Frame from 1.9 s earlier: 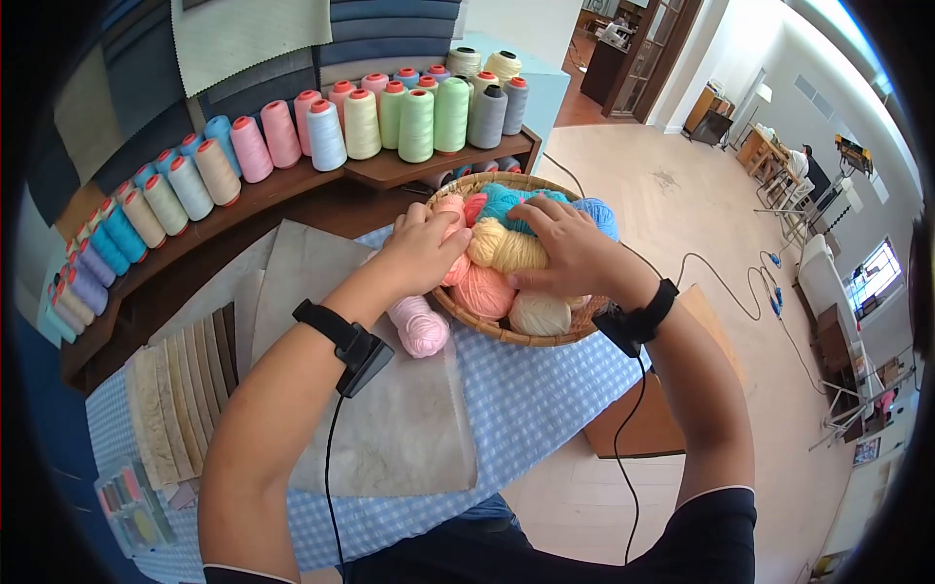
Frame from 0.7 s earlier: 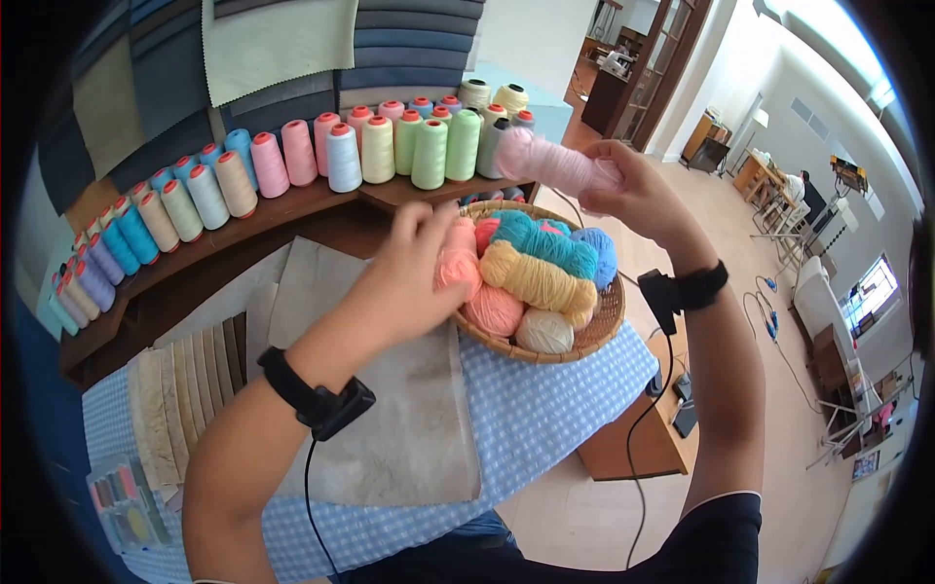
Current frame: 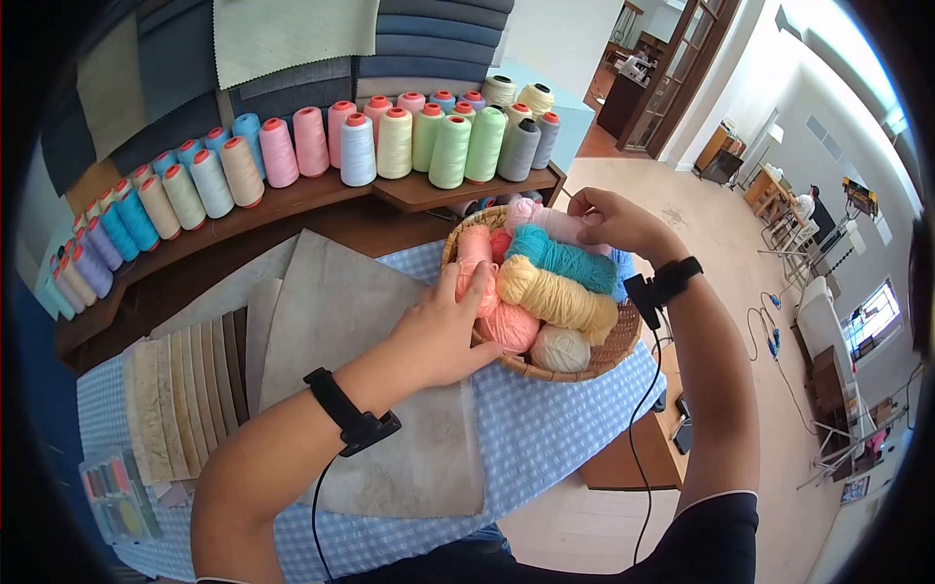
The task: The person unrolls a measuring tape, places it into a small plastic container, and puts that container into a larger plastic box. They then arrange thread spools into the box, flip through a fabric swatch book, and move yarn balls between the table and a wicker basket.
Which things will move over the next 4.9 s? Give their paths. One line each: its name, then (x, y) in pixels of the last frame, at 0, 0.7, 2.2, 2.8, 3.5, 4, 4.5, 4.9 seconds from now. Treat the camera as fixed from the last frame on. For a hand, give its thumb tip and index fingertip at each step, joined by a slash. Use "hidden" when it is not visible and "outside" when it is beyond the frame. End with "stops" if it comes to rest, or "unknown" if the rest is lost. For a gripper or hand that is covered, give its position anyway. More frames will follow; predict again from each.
light pink yarn skein: (552, 222) (653, 222) (610, 335) (616, 330) stops
fabric swatch book: (299, 380) (299, 380) (299, 380) (299, 380) (299, 380) (299, 380) (289, 383) (276, 371)
left hand: (491, 348)/(481, 266) (492, 350)/(478, 267) (500, 359)/(484, 273) (495, 353)/(479, 267) (268, 493)/(237, 429) (168, 485)/(143, 449) (176, 468)/(143, 425) (149, 446)/(136, 413)
right hand: (584, 235)/(577, 217) (669, 233)/(672, 222) (591, 362)/(617, 304) (630, 347)/(642, 296) unknown

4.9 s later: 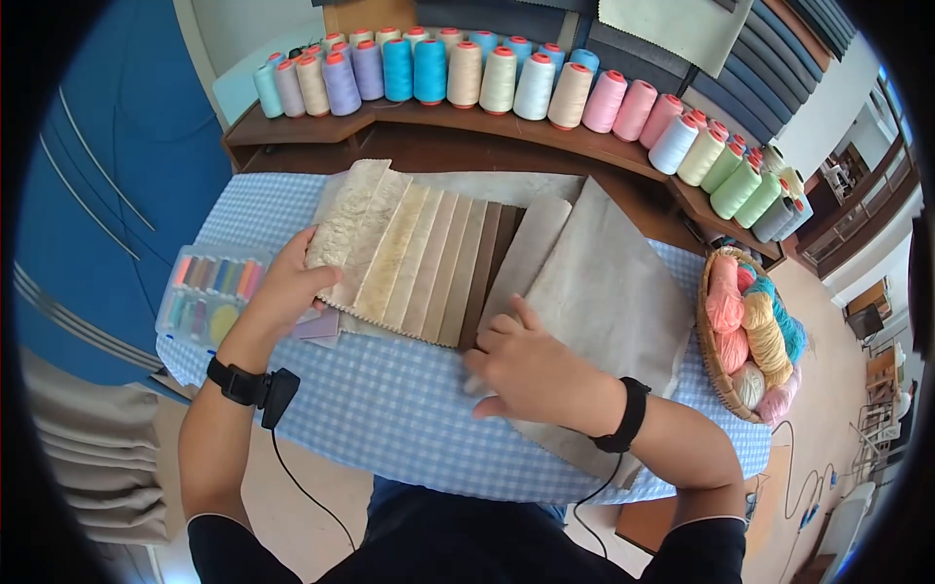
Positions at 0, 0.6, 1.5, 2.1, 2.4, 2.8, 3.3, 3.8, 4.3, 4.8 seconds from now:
fabric swatch book: (482, 277) (512, 282) (490, 275) (481, 278) (480, 279) (496, 280) (504, 283) (497, 279) (491, 276) (485, 277)
left hand: (340, 272)/(332, 234) (394, 298)/(386, 233) (493, 305)/(496, 274) (437, 323)/(445, 274) (339, 345)/(333, 261) (341, 341)/(340, 259) (334, 338)/(339, 251) (329, 341)/(327, 254) (339, 316)/(344, 253) (340, 349)/(350, 253)
right hand: (483, 403)/(479, 367) (751, 230)/(766, 259) (581, 393)/(585, 339) (570, 340)/(592, 270) (570, 340)/(586, 274) (569, 388)/(587, 301) (729, 343)/(713, 319) (623, 381)/(620, 316) (540, 369)/(536, 321) (553, 370)/(548, 333)

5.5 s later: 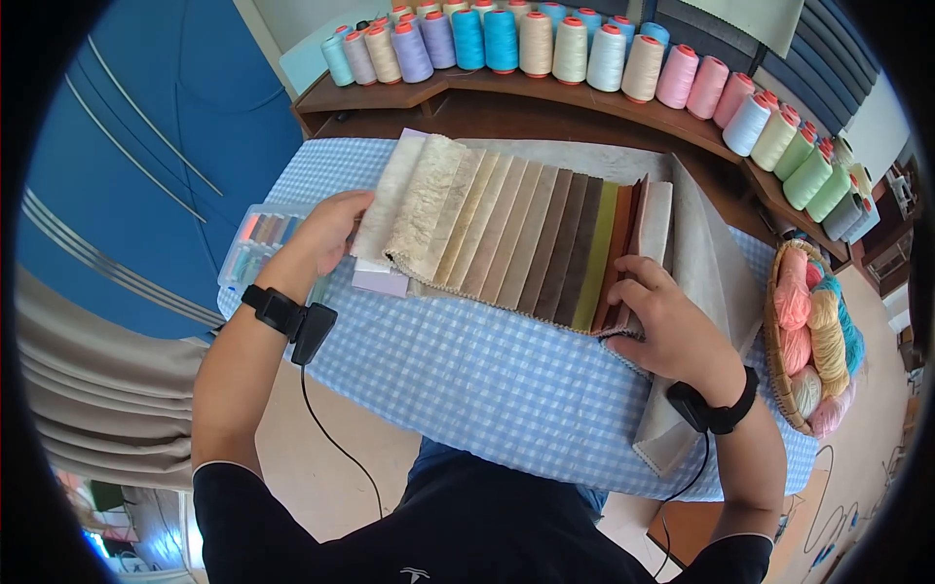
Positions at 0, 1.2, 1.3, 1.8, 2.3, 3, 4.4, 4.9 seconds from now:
fabric swatch book: (548, 245) (565, 242) (563, 234) (590, 186) (397, 64) outside (485, 326) (461, 323)
left hand: (376, 193)/(384, 198) (379, 142)/(366, 154) (384, 104)/(371, 120) unknown
right hand: (619, 347)/(618, 306) (634, 371)/(636, 294) (638, 374)/(646, 290) (713, 375)/(727, 330) (589, 358)/(579, 329) (743, 152)/(574, 73) (653, 487)/(627, 483) (704, 392)/(728, 368)

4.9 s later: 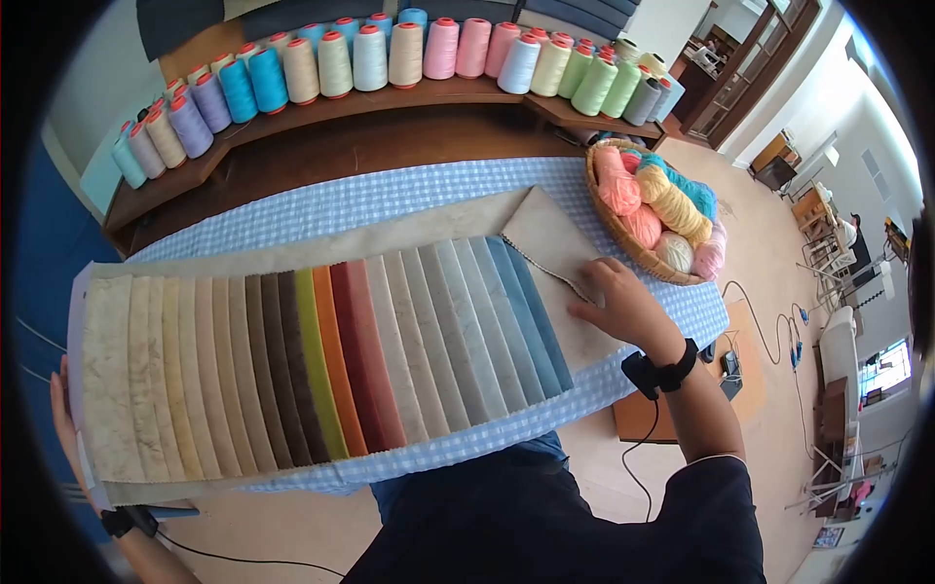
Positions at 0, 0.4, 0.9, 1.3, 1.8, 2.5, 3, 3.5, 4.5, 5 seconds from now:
fabric swatch book: (329, 362) (340, 345) (328, 352) (269, 344) (269, 345) (304, 349) (274, 345) (312, 319) (318, 328) (329, 325)
left hand: (56, 387)/(68, 360) (58, 371)/(72, 355) (61, 363)/(72, 355) (79, 381)/(71, 380) (89, 386)/(75, 389) (102, 392)/(87, 394) (63, 376)/(50, 361) (116, 406)/(93, 305) (134, 364)/(140, 334) (162, 365)/(159, 326)
right hand: (579, 303)/(588, 272) (640, 220)/(646, 223) (486, 296)/(510, 249) (507, 222)/(493, 214) (519, 226)/(505, 212) (514, 263)/(515, 259) (482, 259)/(484, 215) (100, 313)/(106, 351) (135, 365)/(174, 391) (166, 332)/(176, 374)

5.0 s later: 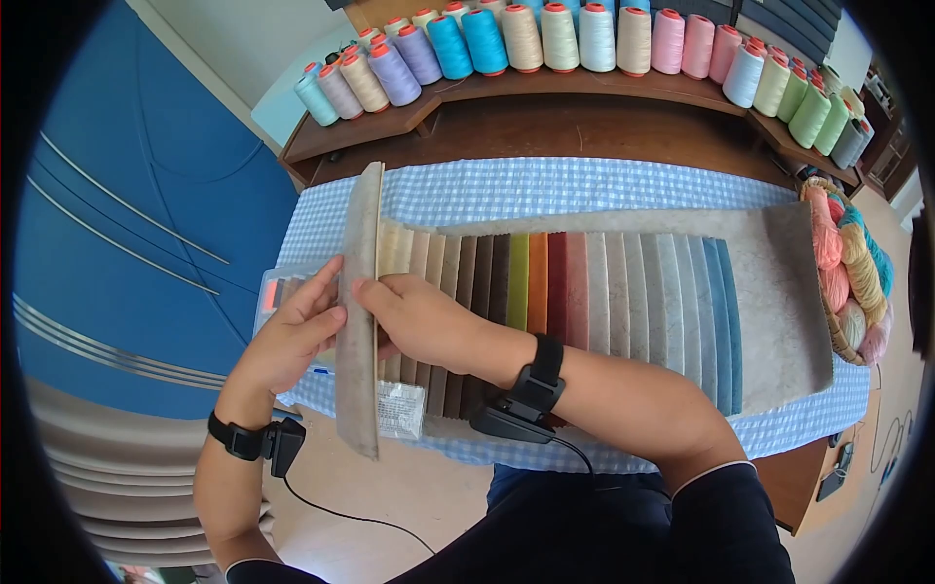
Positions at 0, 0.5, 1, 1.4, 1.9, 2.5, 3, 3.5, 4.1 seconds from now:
fabric swatch book: (541, 310) (515, 311) (521, 312) (552, 308) (595, 297) (643, 289) (650, 286) (654, 277) (594, 289)
left hand: (341, 307)/(342, 266) (344, 296)/(387, 276) (367, 284)/(404, 249) (449, 247)/(462, 205) (495, 248)/(526, 200) (599, 190)/(594, 164) (620, 124)/(613, 114) (597, 183)/(588, 169) (512, 263)/(535, 219)
right hand: (357, 279)/(354, 319) (415, 277)/(390, 301) (427, 298)/(448, 279) (501, 232)/(480, 253) (604, 269)/(560, 242) (605, 283)/(582, 223) (666, 244)/(606, 240) (669, 184)/(604, 215) (560, 273)/(576, 255)

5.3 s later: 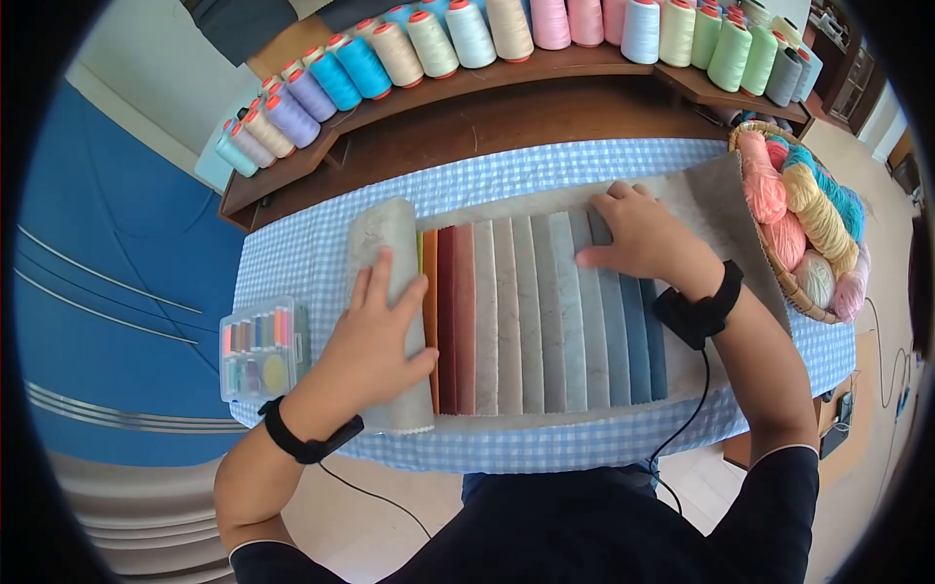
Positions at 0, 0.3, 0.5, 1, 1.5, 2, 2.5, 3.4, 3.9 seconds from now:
fabric swatch book: (504, 314) (514, 311) (514, 312) (506, 315) (526, 312) (528, 314) (502, 319) (527, 309) (548, 304)
left hand: (430, 359)/(414, 286) (423, 435)/(429, 384) (393, 440)/(421, 402) (382, 441)/(396, 431) (427, 254)/(416, 193) (425, 260)/(417, 212) (382, 331)/(348, 303) (488, 339)/(496, 277) (489, 312)/(475, 282)
right hand: (588, 248)/(595, 208) (597, 224)/(605, 210) (596, 220)/(602, 210) (597, 211)/(607, 207) (599, 215)/(608, 208) (598, 213)/(610, 206) (583, 214)/(592, 190) (501, 313)/(549, 318) (553, 318)/(546, 249)

